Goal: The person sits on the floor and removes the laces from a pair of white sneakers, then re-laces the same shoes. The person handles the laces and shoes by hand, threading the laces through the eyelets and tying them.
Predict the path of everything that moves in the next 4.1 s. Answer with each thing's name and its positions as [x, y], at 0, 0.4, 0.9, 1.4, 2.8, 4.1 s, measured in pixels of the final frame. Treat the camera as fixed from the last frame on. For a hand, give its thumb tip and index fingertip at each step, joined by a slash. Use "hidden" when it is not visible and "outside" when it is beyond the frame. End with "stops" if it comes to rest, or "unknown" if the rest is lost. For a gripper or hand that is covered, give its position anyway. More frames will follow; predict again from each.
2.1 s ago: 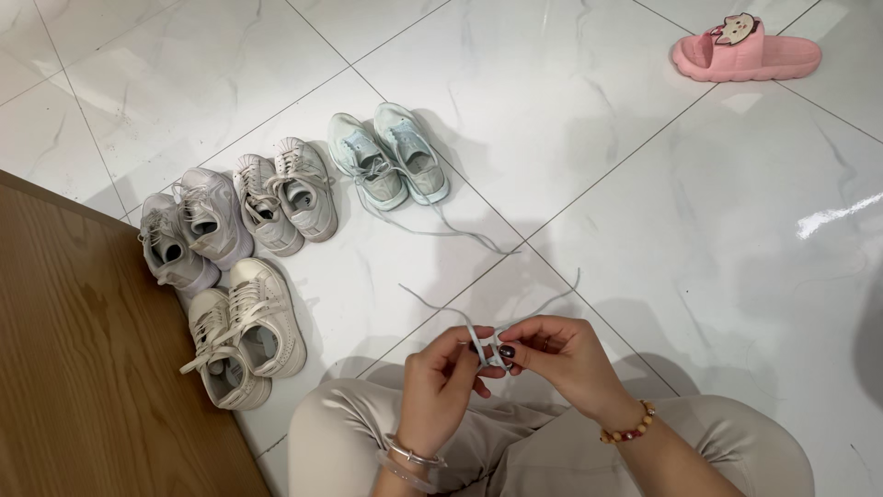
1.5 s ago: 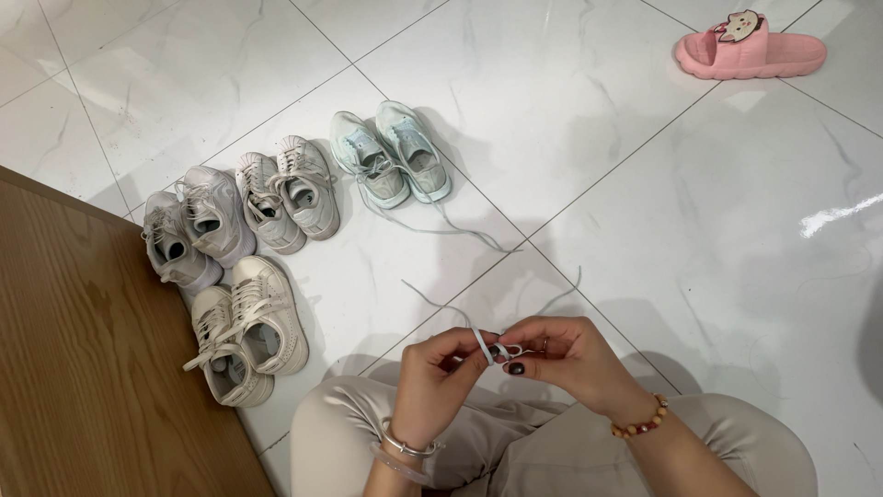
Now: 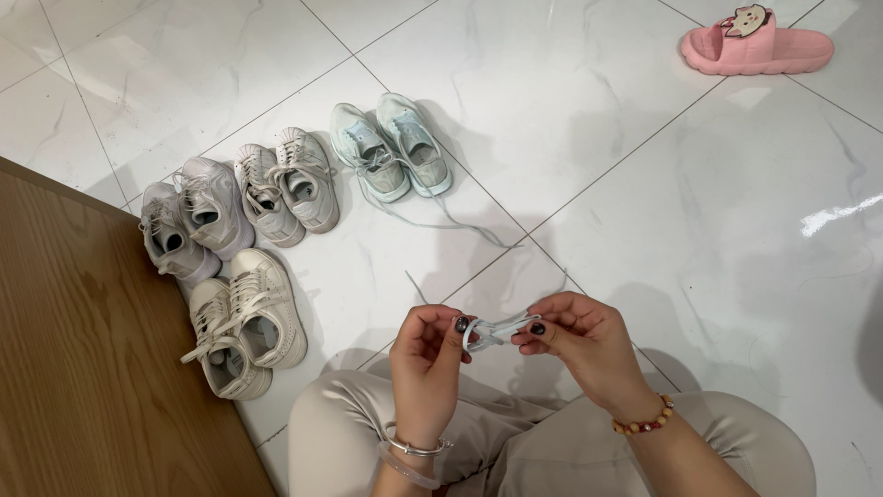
pale blue shoelace: [494, 331] [483, 322] [477, 312] [491, 317] [521, 331] [507, 328]
left hand: [460, 321]/[459, 318] [439, 318]/[436, 315] [401, 319]/[396, 319] [437, 322]/[434, 325] [495, 341]/[493, 343] [509, 333]/[507, 345]
right hand: [539, 320]/[530, 312] [552, 310]/[543, 303] [577, 296]/[568, 293] [592, 289]/[582, 285] [531, 337]/[526, 351] [541, 338]/[529, 286]

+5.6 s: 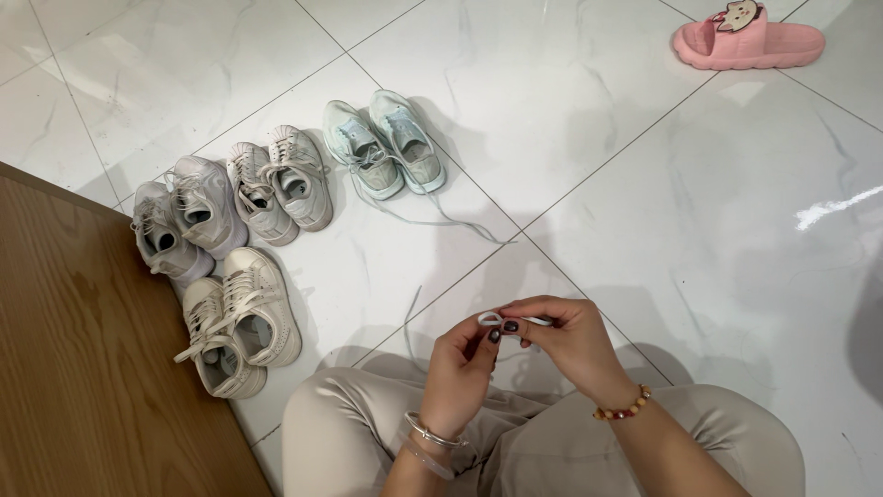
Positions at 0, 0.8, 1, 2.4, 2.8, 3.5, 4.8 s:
pale blue shoelace: [497, 322] [528, 302] [532, 301] [524, 319] [516, 316] [505, 322] [536, 331]
left hand: [495, 336]/[506, 321] [497, 339]/[496, 308] [495, 340]/[495, 310] [510, 323]/[511, 322] [510, 324]/[513, 324] [475, 327]/[483, 332] [512, 349]/[519, 343]
right hand: [514, 323]/[504, 313] [539, 311]/[533, 280] [548, 305]/[542, 273] [543, 298]/[535, 298] [531, 302]/[529, 302] [535, 324]/[543, 342] [556, 303]/[543, 296]

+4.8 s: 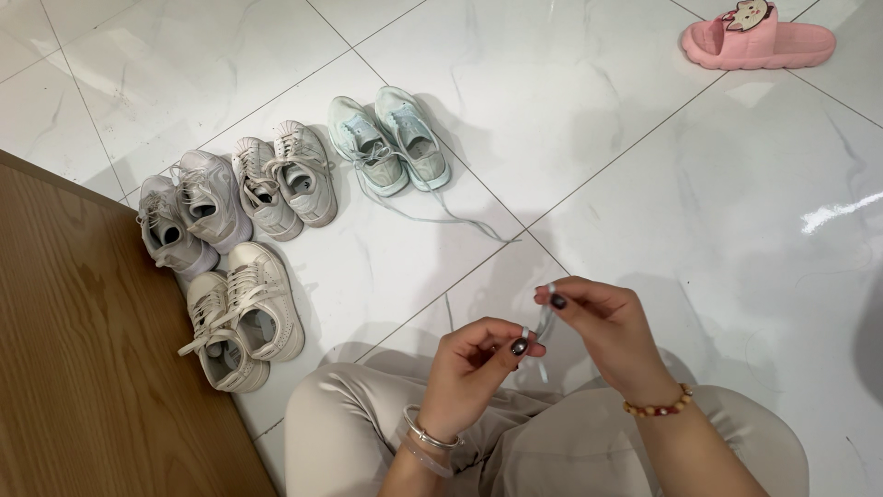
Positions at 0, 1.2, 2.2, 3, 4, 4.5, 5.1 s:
pale blue shoelace: [541, 329] [534, 340] [527, 339] [523, 340] [513, 340] [518, 314] [530, 309]
left hand: [516, 346]/[524, 340] [522, 359]/[528, 342] [516, 338]/[516, 329] [502, 337]/[509, 324] [495, 332]/[498, 337] [459, 325]/[462, 339] [490, 324]/[485, 290]
right hand: [561, 301]/[548, 293] [548, 330]/[533, 323] [539, 332]/[529, 327] [542, 340]/[548, 337] [540, 334]/[532, 330] [576, 285]/[571, 290] [577, 274]/[569, 276]

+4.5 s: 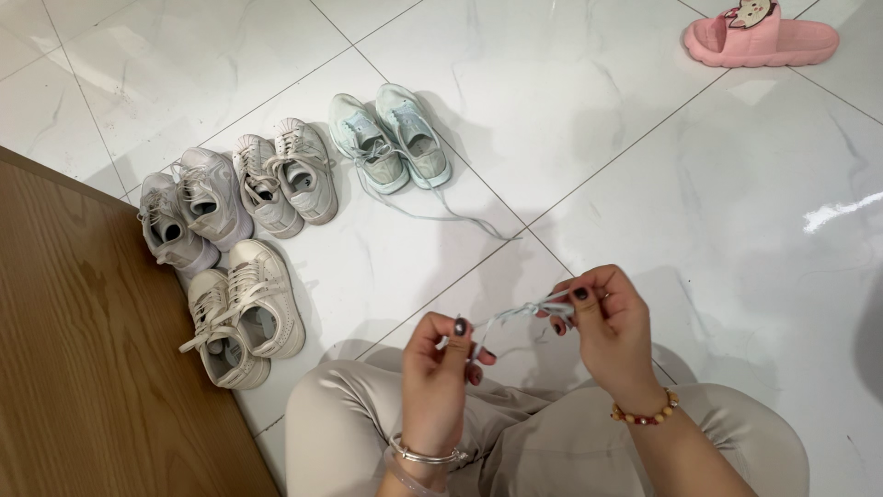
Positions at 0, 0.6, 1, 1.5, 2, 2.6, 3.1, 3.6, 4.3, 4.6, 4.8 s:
pale blue shoelace: [524, 311] [537, 307] [502, 263] [461, 152] [440, 207] [409, 141] stops
cream white sneaker (left foot): [221, 330] [221, 330] [221, 330] [221, 330] [221, 330] [283, 287] [343, 296] [445, 302] [455, 292] stops
cream white sneaker (right foot): [265, 298] [265, 298] [265, 298] [265, 298] [265, 298] [333, 278] [375, 281] [484, 302] [469, 289] [484, 288] [485, 285]
left hand: [462, 323]/[465, 338] [492, 323]/[488, 289] [490, 276]/[492, 259] [423, 137]/[430, 129] [421, 194]/[430, 185] [343, 346]/[329, 319] [415, 338]/[409, 319] [500, 381]/[501, 367] [502, 355]/[499, 331] [496, 353]/[496, 334] [488, 337]/[491, 316]
right hand: [579, 285]/[574, 290] [580, 273]/[572, 275] [557, 276]/[540, 279] [577, 289]/[567, 310] [670, 324]/[650, 308] [696, 323]/[687, 307] [599, 334]/[587, 323] [532, 330]/[538, 321] [554, 340]/[549, 336] [567, 338]/[565, 345] [555, 328]/[549, 311]

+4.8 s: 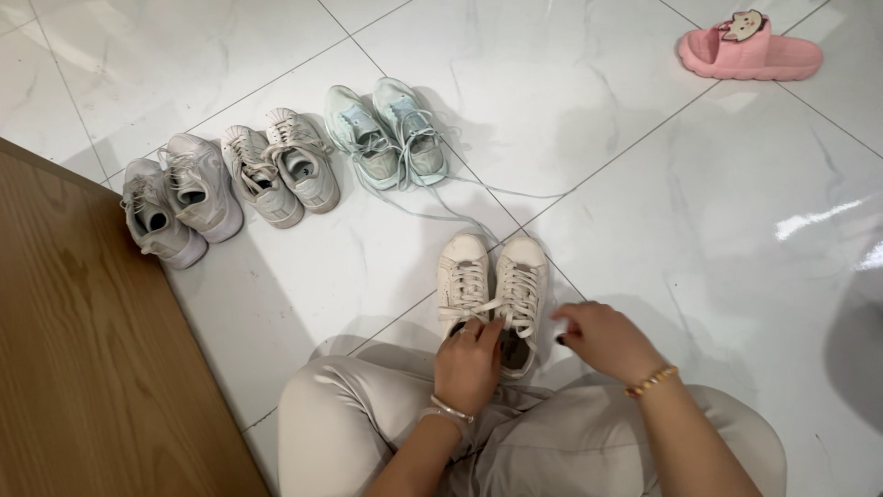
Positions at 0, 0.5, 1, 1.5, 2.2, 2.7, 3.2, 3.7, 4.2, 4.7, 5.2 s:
cream white sneaker (left foot): [465, 293] [472, 306] [448, 286] [439, 288] stops
cream white sneaker (right foot): [520, 301] [525, 306] [525, 314] [521, 310] [518, 300] [521, 305] [516, 313] [515, 318] [508, 317] [514, 315] [508, 311]
left hand: [492, 344]/[496, 323] [542, 443]/[544, 432] [424, 342]/[425, 342] [501, 351]/[494, 310] [519, 375]/[524, 367] [493, 421]/[512, 397] [498, 348]/[493, 338] [495, 349]/[482, 348] stops
right hand: [560, 338]/[553, 320] [537, 327]/[531, 315] [533, 343]/[536, 335] [528, 333]/[528, 324] [563, 405]/[528, 397] [533, 330]/[538, 335] [526, 329]/[529, 325] [542, 313]/[544, 303] [601, 268]/[594, 272] [541, 321]/[543, 325] [596, 269]/[598, 269]

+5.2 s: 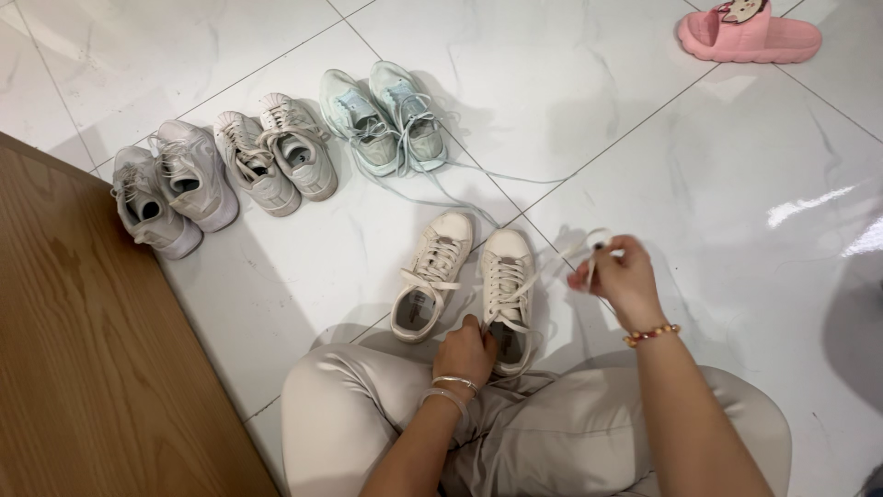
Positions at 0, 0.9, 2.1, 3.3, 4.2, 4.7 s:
left hand: [489, 336]/[475, 336] [490, 338]/[479, 334] [494, 343]/[484, 336] [496, 331]/[496, 326] [487, 466]/[486, 456] [492, 330]/[480, 326]
right hand: [589, 254]/[590, 254] [523, 291]/[529, 291] [508, 299]/[501, 300] [535, 304]/[527, 292] [525, 331]/[540, 327] [524, 330]/[538, 339]

